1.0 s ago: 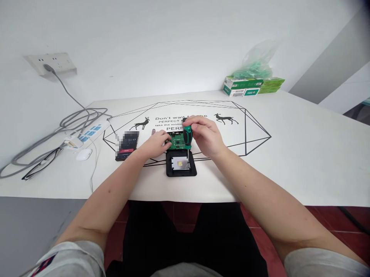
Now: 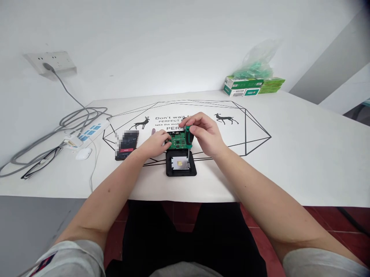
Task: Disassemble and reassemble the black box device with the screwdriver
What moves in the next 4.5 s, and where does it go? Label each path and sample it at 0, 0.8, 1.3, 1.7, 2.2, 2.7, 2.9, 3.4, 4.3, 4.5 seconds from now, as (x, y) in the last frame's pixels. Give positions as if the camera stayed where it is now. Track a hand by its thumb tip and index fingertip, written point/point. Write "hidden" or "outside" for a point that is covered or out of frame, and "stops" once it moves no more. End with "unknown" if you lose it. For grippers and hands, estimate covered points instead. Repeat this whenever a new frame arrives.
left hand: (170, 143)/(171, 143) (170, 143)/(171, 143) (170, 143)/(171, 143) (170, 143)/(171, 143) (170, 143)/(171, 143) (178, 151)/(179, 145) (184, 160)/(187, 154) (190, 163)/(190, 165) (181, 156)/(187, 157) (173, 145)/(183, 147)
right hand: (187, 128)/(188, 126) (188, 127)/(185, 128) (182, 132)/(193, 126) (186, 131)/(191, 129) (178, 136)/(187, 129) (186, 129)/(189, 128) (180, 135)/(188, 130) (186, 135)/(188, 132) (184, 138)/(189, 128) (188, 136)/(190, 129)

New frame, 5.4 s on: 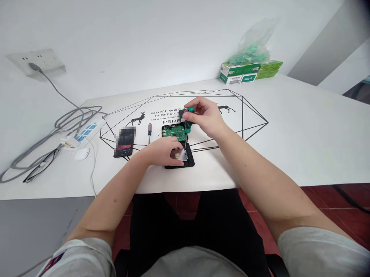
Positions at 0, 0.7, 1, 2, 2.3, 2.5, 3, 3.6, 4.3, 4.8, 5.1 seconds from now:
green and black screwdriver: (188, 127) (214, 127) stops
black cover with label and metal plate: (180, 156) (170, 129) (171, 124) (175, 133) (174, 133) (174, 133) (174, 133) (179, 136) stops
black box base with green circuit board: (175, 135) (175, 135) (175, 135) (174, 141) (174, 141) (174, 141) (174, 141) (180, 146) stops
left hand: (182, 162)/(178, 156) (172, 128)/(169, 124) (171, 128)/(167, 120) (171, 143)/(169, 129) (170, 141)/(168, 129) (169, 141)/(167, 129) (170, 140)/(169, 131) (161, 135)/(164, 133) (162, 133)/(162, 137) (162, 130)/(163, 133) (167, 127)/(168, 131)
right hand: (180, 116)/(185, 109) (181, 118)/(183, 117) (171, 144)/(165, 115) (177, 148)/(170, 127) (176, 145)/(170, 128) (175, 142)/(169, 127) (173, 142)/(168, 128) (187, 132)/(184, 124) (200, 129)/(206, 125) (191, 129)/(184, 129) (189, 130)/(184, 131)

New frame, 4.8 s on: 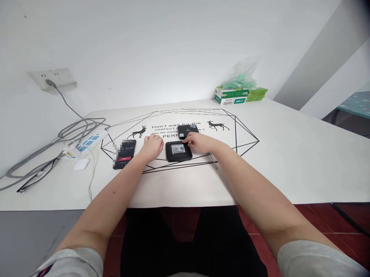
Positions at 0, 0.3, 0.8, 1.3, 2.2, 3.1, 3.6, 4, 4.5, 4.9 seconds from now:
left hand: (161, 143)/(163, 146) (166, 141)/(167, 145) (169, 142)/(169, 145) (157, 142)/(161, 142) (169, 152)/(170, 155) (156, 148)/(157, 150) (158, 144)/(160, 147) unknown
right hand: (189, 144)/(182, 144) (187, 145)/(182, 146) (186, 145)/(183, 146) (183, 145)/(182, 145) (182, 146)/(182, 144) (182, 147)/(174, 148) (179, 149)/(172, 150) (171, 145)/(170, 146) (183, 141)/(179, 142) (186, 143)/(183, 145)

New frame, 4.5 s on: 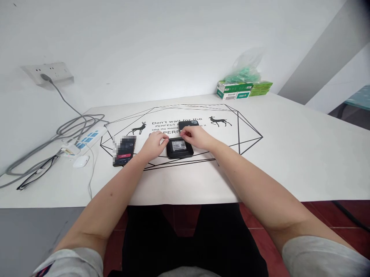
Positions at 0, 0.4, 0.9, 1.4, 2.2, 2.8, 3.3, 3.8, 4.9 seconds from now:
green and black screwdriver: (208, 142) (208, 142) (208, 142) (196, 120) (193, 122) (193, 124) (192, 125) stops
left hand: (168, 140)/(170, 141) (168, 143)/(169, 142) (175, 156)/(173, 139) (180, 163)/(177, 140) stops
right hand: (184, 137)/(180, 139) (187, 140)/(184, 142) (199, 133)/(201, 132) (194, 118)/(196, 106) (188, 123)/(189, 112) (189, 119)/(192, 113) (191, 118)/(190, 112) (194, 115)/(192, 113) (185, 125)/(188, 114)

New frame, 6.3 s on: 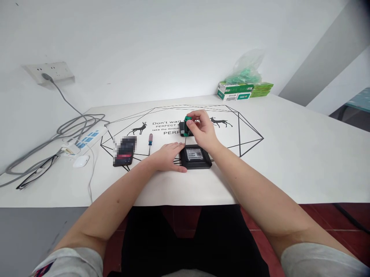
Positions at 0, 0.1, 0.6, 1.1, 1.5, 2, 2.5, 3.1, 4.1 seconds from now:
black cover with label and metal plate: (195, 155) (195, 154) (195, 155) (195, 154) (195, 155) (195, 155) (195, 154) (195, 155) (186, 148)
black box base with green circuit board: (197, 165) (196, 165) (196, 165) (196, 165) (196, 166) (196, 166) (196, 165) (197, 165) (187, 157)
left hand: (188, 172)/(186, 146) (188, 172)/(186, 145) (188, 171)/(186, 146) (188, 172)/(187, 146) (188, 171)/(187, 146) (188, 171)/(187, 147) (188, 172)/(187, 146) (191, 171)/(188, 145) (184, 160)/(180, 139)
right hand: (186, 121)/(187, 117) (185, 121)/(190, 117) (182, 125)/(183, 116) (183, 122)/(187, 119) (182, 125)/(184, 119) (181, 127)/(188, 118) (182, 124)/(190, 119) (179, 129)/(183, 119) (179, 131)/(182, 120)

